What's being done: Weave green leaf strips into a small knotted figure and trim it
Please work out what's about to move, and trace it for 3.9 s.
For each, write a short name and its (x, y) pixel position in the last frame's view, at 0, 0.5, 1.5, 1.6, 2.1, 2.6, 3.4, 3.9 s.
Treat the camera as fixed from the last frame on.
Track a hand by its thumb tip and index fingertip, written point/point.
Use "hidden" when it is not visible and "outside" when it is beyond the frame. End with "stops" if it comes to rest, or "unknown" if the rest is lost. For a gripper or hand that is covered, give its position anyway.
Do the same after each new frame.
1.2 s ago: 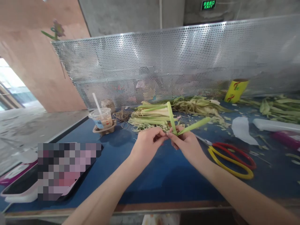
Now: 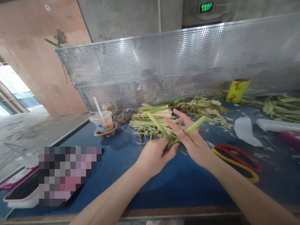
knotted green leaf strips: (172, 141) (171, 142) (171, 143) (170, 143) (178, 148) (169, 137) (174, 132) (166, 134)
left hand: (176, 146)/(176, 153) (178, 147)/(177, 155) (170, 131)/(180, 148) (168, 129)/(179, 145) (188, 147)/(184, 160) (177, 142)/(175, 142) (161, 127)/(168, 123) (160, 126)/(167, 132)

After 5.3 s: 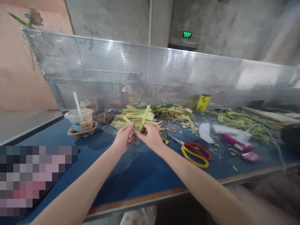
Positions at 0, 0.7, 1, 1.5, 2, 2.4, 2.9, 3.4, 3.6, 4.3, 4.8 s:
knotted green leaf strips: (140, 130) (144, 128) (142, 127) (138, 127) (136, 129) (139, 128) (147, 130) (146, 130) (143, 128) (140, 127) (140, 126)
left hand: (137, 120)/(137, 127) (139, 120)/(136, 129) (137, 121)/(134, 129) (131, 121)/(134, 122) (130, 116)/(132, 121) (132, 118)/(136, 123) (147, 139)/(148, 123) (146, 134)/(147, 126) (143, 126)/(142, 135) (143, 126)/(139, 138) (143, 128)/(144, 126)
right hand: (136, 131)/(139, 133) (140, 127)/(142, 129) (139, 128)/(141, 128) (136, 130)/(139, 128) (133, 133)/(134, 129) (140, 131)/(139, 127) (148, 127)/(143, 125) (151, 125)/(141, 125) (143, 135)/(140, 119) (141, 135)/(140, 118) (142, 133)/(142, 117)

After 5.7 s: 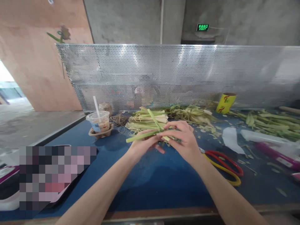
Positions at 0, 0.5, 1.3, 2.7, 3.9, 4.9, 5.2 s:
knotted green leaf strips: (159, 131) (155, 128) (155, 127) (155, 132) (159, 133) (162, 135) (161, 135)
left hand: (164, 135)/(164, 134) (160, 128)/(160, 131) (160, 131)/(158, 130) (156, 129)/(156, 139) (162, 132)/(162, 131) (164, 138)/(163, 134) (164, 139)/(162, 136)
right hand: (165, 135)/(160, 136) (166, 136)/(159, 136) (163, 138)/(157, 136) (163, 135)/(161, 135) (164, 140)/(159, 140) (164, 134)/(166, 132) (163, 137)/(168, 125)

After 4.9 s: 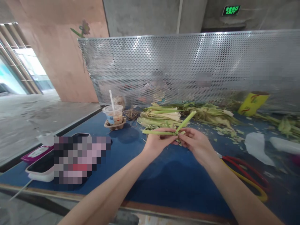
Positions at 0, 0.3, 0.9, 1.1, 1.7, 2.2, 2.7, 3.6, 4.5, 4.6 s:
knotted green leaf strips: (176, 133) (175, 133) (176, 137) (178, 138) (175, 137) (177, 136) (175, 135) (182, 141) (178, 143) (178, 142)
left hand: (178, 138)/(177, 133) (178, 138)/(175, 135) (182, 144)/(179, 147) (183, 145)/(180, 148) (182, 148)/(174, 153) (182, 143)/(178, 149) (183, 140)/(182, 143) (181, 143)/(181, 147) (182, 143)/(177, 150) (181, 142)/(177, 148)
right hand: (178, 133)/(180, 131) (177, 136)/(182, 124) (179, 136)/(178, 136) (179, 134)/(187, 118) (184, 137)/(174, 125) (187, 137)/(174, 128) (187, 136)/(176, 129) (183, 142)/(183, 143) (186, 141)/(174, 133) (188, 141)/(173, 139)

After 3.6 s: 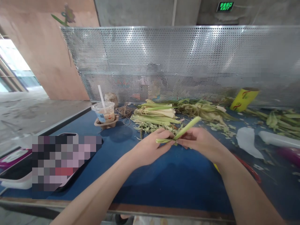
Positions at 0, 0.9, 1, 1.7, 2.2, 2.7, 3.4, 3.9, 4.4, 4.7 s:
knotted green leaf strips: (175, 139) (171, 141) (171, 140) (169, 141) (168, 142) (171, 148) (173, 149) (167, 147) (168, 144) (170, 149)
left hand: (174, 141)/(174, 145) (175, 141)/(170, 148) (174, 140)/(170, 146) (171, 138)/(166, 146) (173, 137)/(165, 148) (174, 159)/(166, 161) (177, 159)/(166, 161) (172, 158)/(158, 159) (174, 158)/(163, 159) (174, 160)/(166, 161)
right hand: (176, 140)/(176, 141) (179, 138)/(166, 131) (181, 139)/(166, 137) (176, 143)/(174, 143) (175, 142)/(173, 145) (178, 146)/(176, 150) (176, 147)/(174, 147) (179, 149)/(170, 150) (173, 144)/(173, 148) (174, 151)/(176, 156)

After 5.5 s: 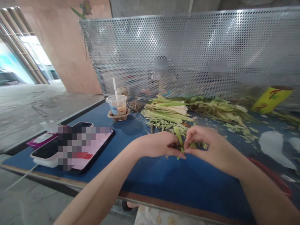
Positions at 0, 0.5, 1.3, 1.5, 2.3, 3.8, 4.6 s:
knotted green leaf strips: (181, 144) (183, 144) (187, 137) (186, 138) (188, 135) (193, 132) (186, 139)
left hand: (192, 160)/(177, 158) (195, 163)/(176, 158) (189, 147)/(181, 150) (189, 144)/(180, 149) (193, 142)/(184, 147) (201, 150)/(183, 129) (202, 149)/(190, 145)
right hand: (187, 148)/(192, 143) (186, 144)/(195, 144) (197, 137)/(193, 116) (190, 132)/(180, 122) (199, 136)/(196, 135) (202, 123)/(204, 130) (189, 133)/(193, 141)

